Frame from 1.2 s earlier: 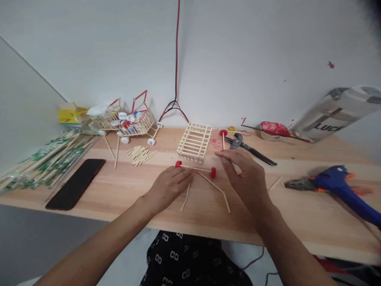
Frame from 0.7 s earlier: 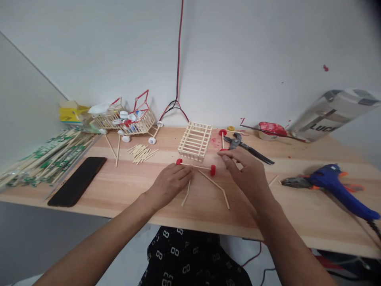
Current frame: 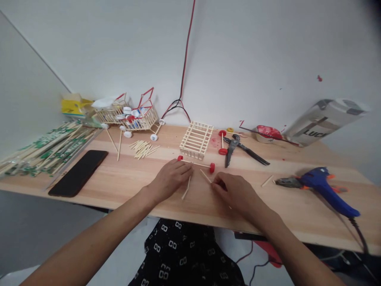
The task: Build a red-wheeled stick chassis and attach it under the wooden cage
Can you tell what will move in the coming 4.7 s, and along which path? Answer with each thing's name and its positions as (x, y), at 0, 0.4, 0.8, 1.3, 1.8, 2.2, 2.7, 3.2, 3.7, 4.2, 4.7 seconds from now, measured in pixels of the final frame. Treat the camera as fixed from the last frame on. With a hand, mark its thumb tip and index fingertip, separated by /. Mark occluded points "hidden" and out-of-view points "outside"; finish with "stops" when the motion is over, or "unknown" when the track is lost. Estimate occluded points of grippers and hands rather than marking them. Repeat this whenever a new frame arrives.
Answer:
bent wooden stick: (211, 182) (205, 186) (200, 185) (198, 185) (197, 187) stops
right hand: (216, 184)/(216, 188) (207, 179)/(209, 187) (203, 178)/(205, 188) (201, 179)/(202, 187) (202, 178)/(203, 188) (205, 180)/(198, 177) (205, 181)/(198, 176) (205, 182)/(199, 176) (206, 182)/(201, 178) (206, 181)/(201, 180) (235, 175)/(226, 179)

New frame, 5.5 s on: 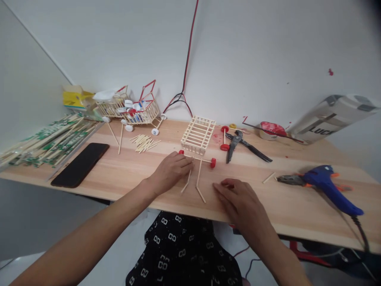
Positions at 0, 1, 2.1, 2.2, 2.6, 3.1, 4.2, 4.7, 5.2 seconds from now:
left hand: (191, 168)/(193, 168) (191, 169)/(194, 168) (191, 168)/(193, 168) (191, 168)/(193, 168) (191, 168)/(194, 167) (191, 167)/(193, 168) (190, 168)/(193, 166) (189, 167)/(194, 165) (187, 163)/(190, 161)
right hand: (221, 194)/(213, 187) (221, 188)/(220, 193) (245, 142)/(241, 138) (243, 143)/(238, 142) (232, 149)/(227, 150) (215, 159)/(211, 157) stops

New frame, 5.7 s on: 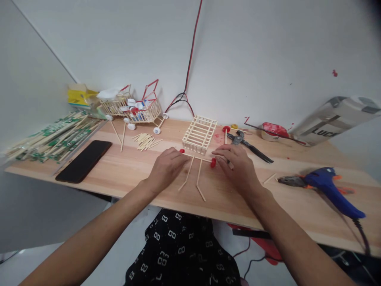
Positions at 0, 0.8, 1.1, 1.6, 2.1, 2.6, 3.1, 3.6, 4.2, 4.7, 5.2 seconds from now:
left hand: (188, 162)/(191, 160) (188, 166)/(192, 166) (190, 168)/(192, 170) (193, 169)/(191, 171) stops
right hand: (218, 157)/(213, 155) (210, 163)/(203, 155) (203, 165)/(195, 159) (202, 163)/(196, 162) (201, 164)/(196, 163) (201, 164)/(195, 162) (201, 164)/(193, 162) (201, 165)/(194, 162) stops

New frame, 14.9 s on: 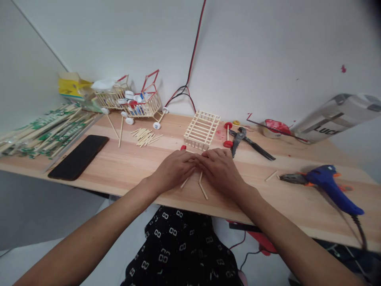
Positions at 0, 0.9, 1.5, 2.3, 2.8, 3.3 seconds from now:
left hand: (196, 167)/(199, 166) (196, 167)/(197, 168) (195, 166)/(195, 168) (189, 158)/(193, 156) (188, 157)/(193, 154) (207, 167)/(204, 172)
right hand: (201, 163)/(195, 157) (203, 161)/(196, 155) (216, 153)/(211, 152) (217, 153)/(212, 152) (221, 150)/(215, 150) (228, 147)/(221, 145)

